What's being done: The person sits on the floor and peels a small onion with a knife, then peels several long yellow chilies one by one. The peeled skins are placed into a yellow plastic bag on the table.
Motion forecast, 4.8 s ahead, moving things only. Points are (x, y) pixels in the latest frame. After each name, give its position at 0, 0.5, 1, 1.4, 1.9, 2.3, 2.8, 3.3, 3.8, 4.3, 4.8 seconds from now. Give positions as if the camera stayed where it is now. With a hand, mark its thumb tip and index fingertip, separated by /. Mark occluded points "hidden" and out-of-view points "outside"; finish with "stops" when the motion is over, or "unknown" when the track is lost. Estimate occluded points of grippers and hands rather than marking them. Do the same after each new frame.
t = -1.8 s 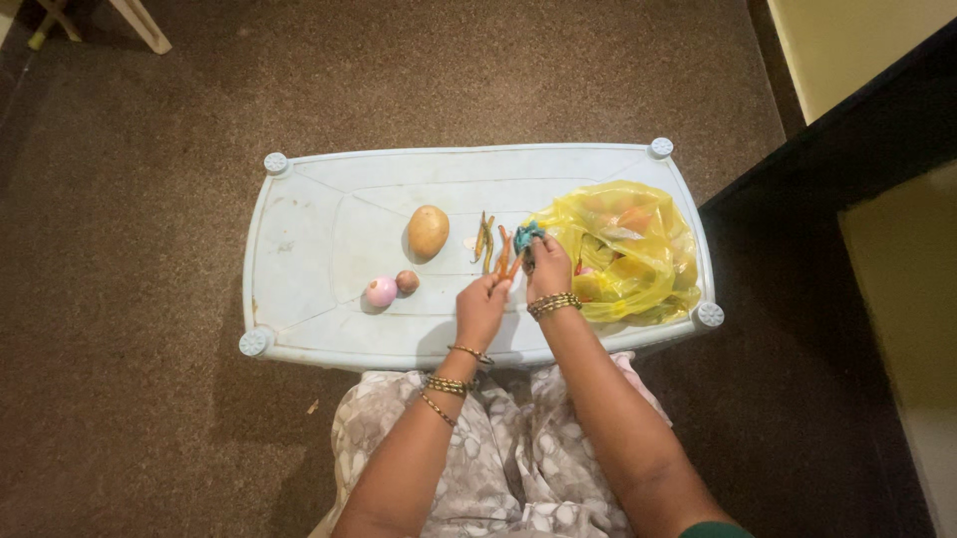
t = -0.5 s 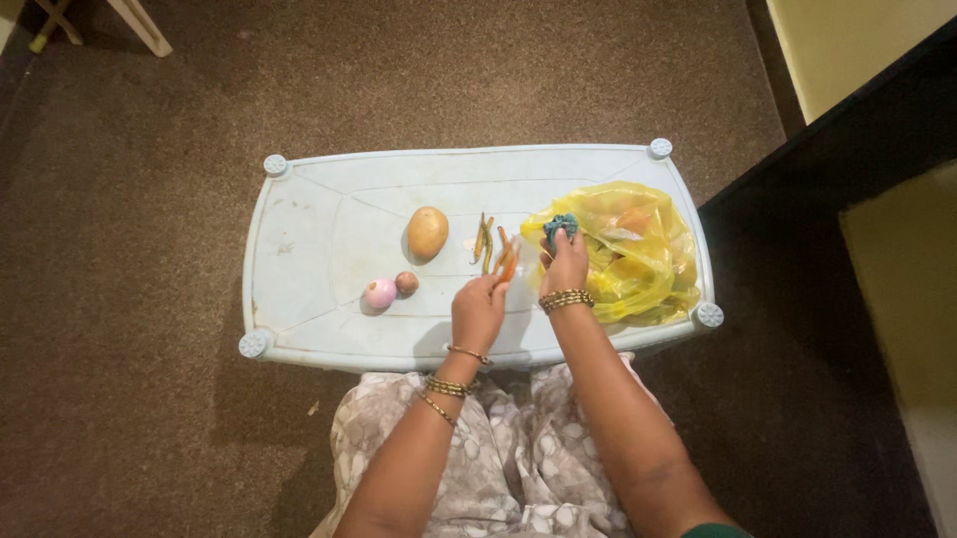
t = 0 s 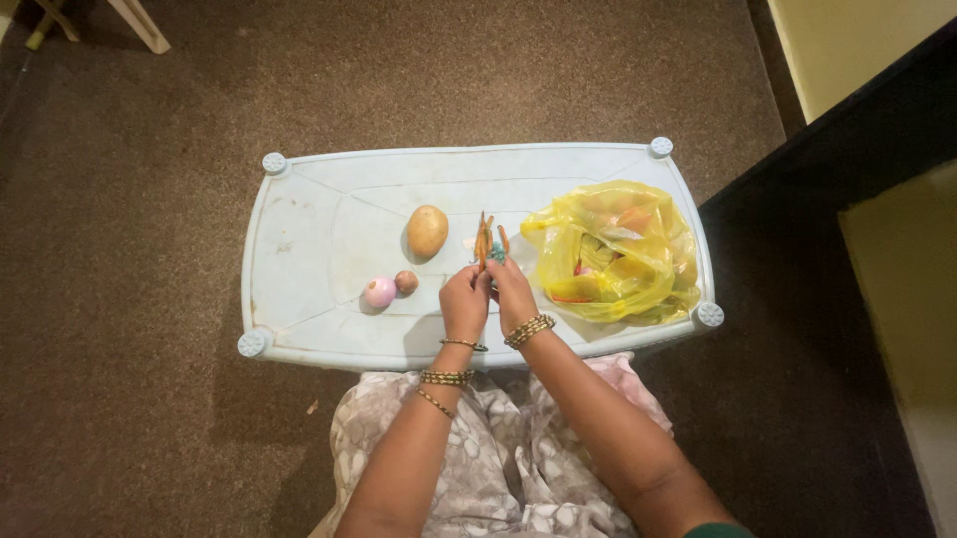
teal patterned cloth: (498, 257) (503, 257) (522, 244) (510, 259) (505, 249) (527, 243) (510, 263) (503, 256) (526, 248) (497, 262) (507, 256)
bunch of orange chilies: (483, 248) (491, 252) (510, 268) (498, 259) (505, 261) (508, 270) (487, 256) (493, 257) (505, 264) (492, 250) (499, 263)
left hand: (486, 272)/(488, 273) (495, 277)/(494, 278) (511, 289)/(508, 286) (497, 273)/(503, 283) (497, 274)/(497, 287) (503, 282)/(501, 294) (486, 270)/(493, 278) (493, 275)/(495, 276) (504, 282)/(505, 292) (492, 275)/(493, 288) (500, 280)/(504, 291)
right hand: (494, 264)/(487, 263) (496, 263)/(490, 261) (520, 248)/(515, 246) (519, 245)/(509, 252) (496, 252)/(491, 250) (517, 243)/(517, 242) (527, 243)/(507, 249) (502, 258)/(493, 253) (533, 243)/(527, 241) (489, 258)/(488, 259) (503, 252)/(500, 248)

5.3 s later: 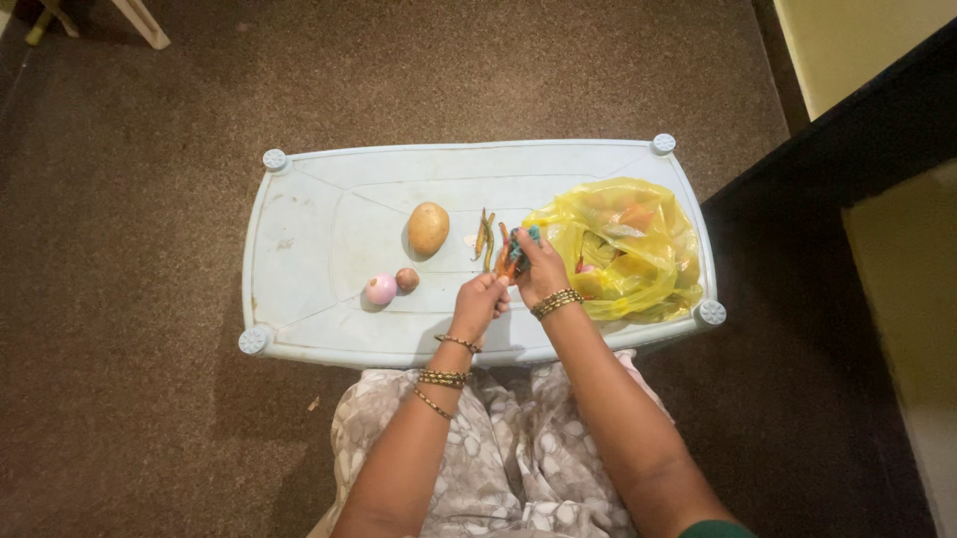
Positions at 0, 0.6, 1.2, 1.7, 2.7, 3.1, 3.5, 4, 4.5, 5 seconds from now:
teal patterned cloth: (525, 242) (509, 254) (540, 235) (515, 239) (482, 249) (486, 249) (496, 251) (513, 246) (525, 241) (508, 243)
bunch of orange chilies: (507, 269) (498, 252) (518, 264) (488, 253) (482, 231) (484, 232) (489, 243) (491, 248) (493, 253) (495, 255)
left hand: (503, 280)/(508, 291) (498, 275)/(506, 279) (512, 285)/(513, 291) (488, 268)/(496, 272) (477, 268)/(478, 268) (480, 269)/(478, 274) (488, 272)/(482, 278) (502, 279)/(499, 282) (488, 270)/(490, 275) (500, 275)/(506, 283)
right hand: (522, 234)/(518, 236) (493, 252)/(493, 257) (542, 228)/(535, 229) (511, 243)/(522, 235) (486, 255)/(495, 243) (485, 255)/(488, 266) (486, 256)/(487, 267) (507, 250)/(505, 257) (532, 235)/(522, 243) (500, 249)/(492, 247)

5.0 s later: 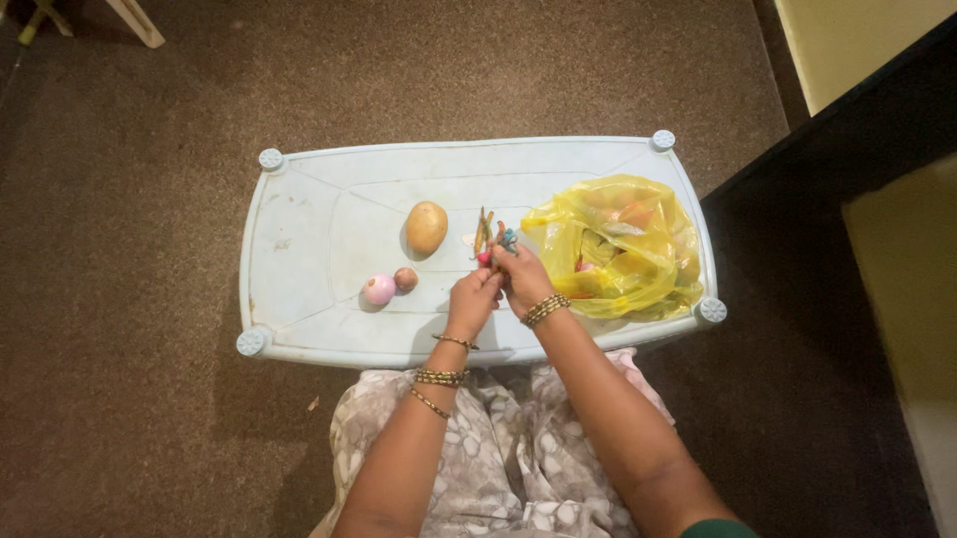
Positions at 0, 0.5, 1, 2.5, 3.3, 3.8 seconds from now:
teal patterned cloth: (507, 242) (535, 233) (609, 210) hidden hidden (576, 241)
right hand: (498, 247)/(491, 246) (531, 236)/(527, 234) (606, 211)/(603, 208) (597, 218)/(602, 216) (590, 228)/(591, 224) (580, 243)/(584, 230)

